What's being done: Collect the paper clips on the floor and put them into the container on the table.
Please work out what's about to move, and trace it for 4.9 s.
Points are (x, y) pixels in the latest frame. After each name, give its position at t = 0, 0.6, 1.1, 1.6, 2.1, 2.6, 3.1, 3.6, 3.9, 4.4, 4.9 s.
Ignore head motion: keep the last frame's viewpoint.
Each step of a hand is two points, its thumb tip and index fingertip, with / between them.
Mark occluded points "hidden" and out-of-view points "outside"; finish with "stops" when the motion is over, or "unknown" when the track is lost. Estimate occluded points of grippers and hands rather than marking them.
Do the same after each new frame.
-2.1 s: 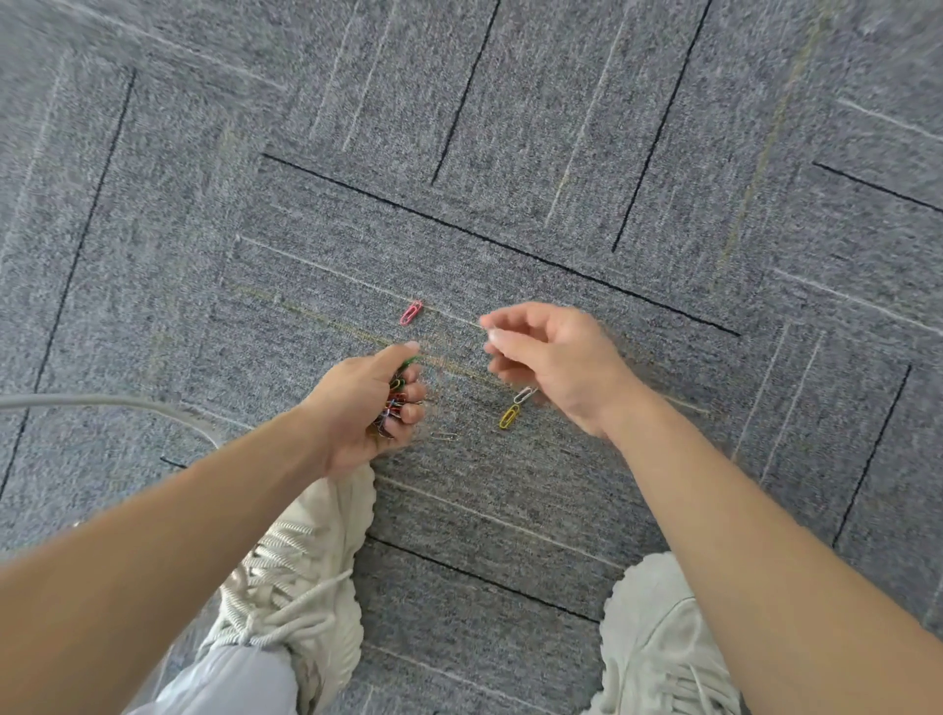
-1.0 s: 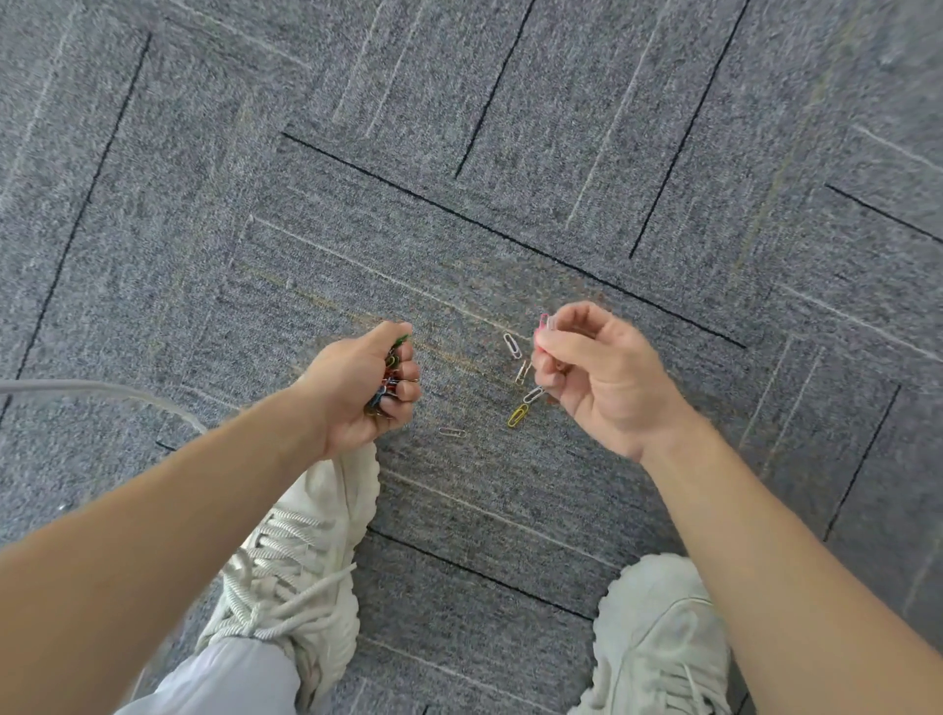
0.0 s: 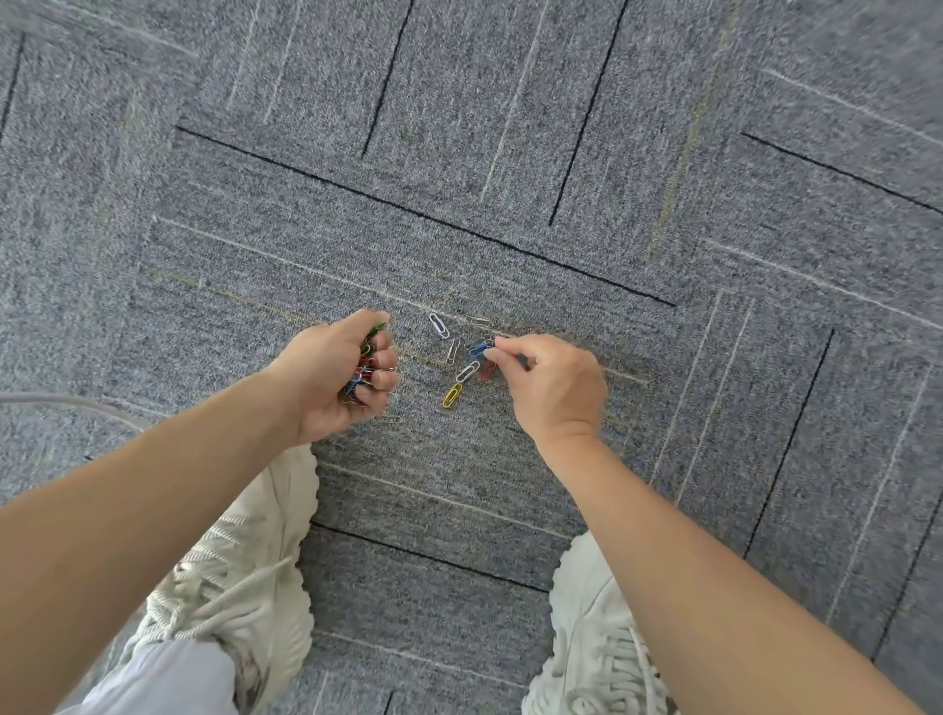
blue paper clip: (482, 349) (561, 353) (553, 373) (544, 392) (536, 412) (528, 389) (521, 367) hidden hidden hidden hidden
red paper clip: (491, 367) (491, 367) (491, 367) (488, 367) (534, 394) hidden hidden hidden hidden hidden hidden
right hand: (487, 346)/(498, 338) (560, 354)/(576, 353) (549, 349)/(520, 343) (482, 372)/(488, 362) (537, 407)/(529, 387) (454, 333)/(481, 322) (512, 366)/(529, 354) (458, 332)/(472, 331) (455, 328)/(472, 341) (491, 308)/(491, 332) (423, 329)/(443, 335)

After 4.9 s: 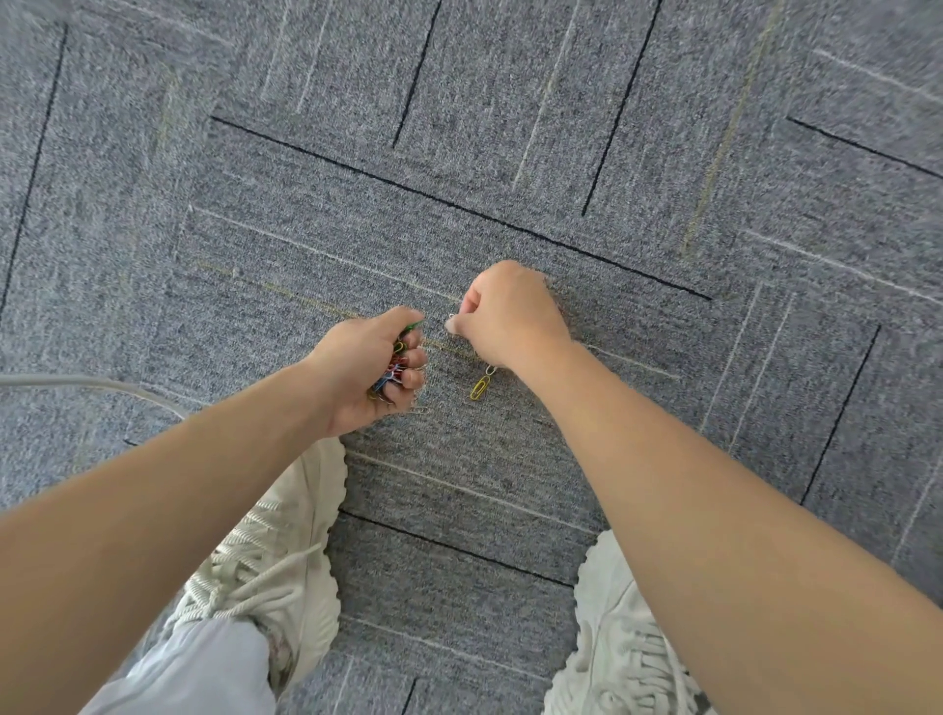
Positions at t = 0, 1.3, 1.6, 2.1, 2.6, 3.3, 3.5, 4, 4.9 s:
bunch of colorful paper clips: (393, 366) (392, 365) (397, 367) (401, 369) (397, 368) (391, 364) (381, 354) (364, 350) (367, 351)
yellow paper clip: (480, 388) (480, 388) (480, 388) (480, 388) (480, 388) (478, 390) (469, 393) (493, 405) hidden
left hand: (424, 321)/(407, 340) (421, 323)/(406, 342) (424, 325)/(412, 344) (431, 326)/(416, 345) (428, 326)/(411, 345) (420, 323)/(405, 341) (409, 315)/(393, 333) (391, 310)/(375, 328) (393, 309)/(378, 329)
right hand: (452, 320)/(472, 326) (492, 335)/(511, 338) (557, 362)/(553, 362) (474, 353)/(503, 374) (492, 347)/(506, 372) (470, 384)/(468, 368) (475, 376)/(473, 377) (490, 413)/(477, 391) (448, 396)/(451, 383)

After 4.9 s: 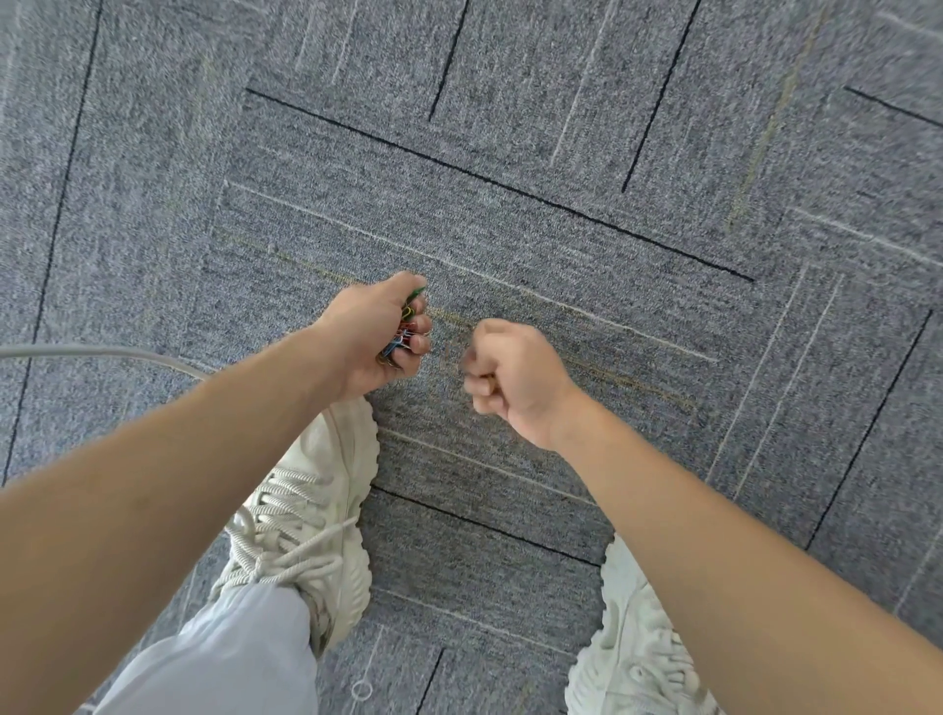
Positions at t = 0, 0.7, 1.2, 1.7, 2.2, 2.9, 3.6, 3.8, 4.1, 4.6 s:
bunch of colorful paper clips: (402, 329) (406, 310) (140, 48) hidden hidden hidden hidden hidden hidden hidden
left hand: (428, 287)/(414, 306) (426, 265)/(415, 283) outside unknown
right hand: (482, 375)/(488, 362) (592, 242)/(584, 256) unknown

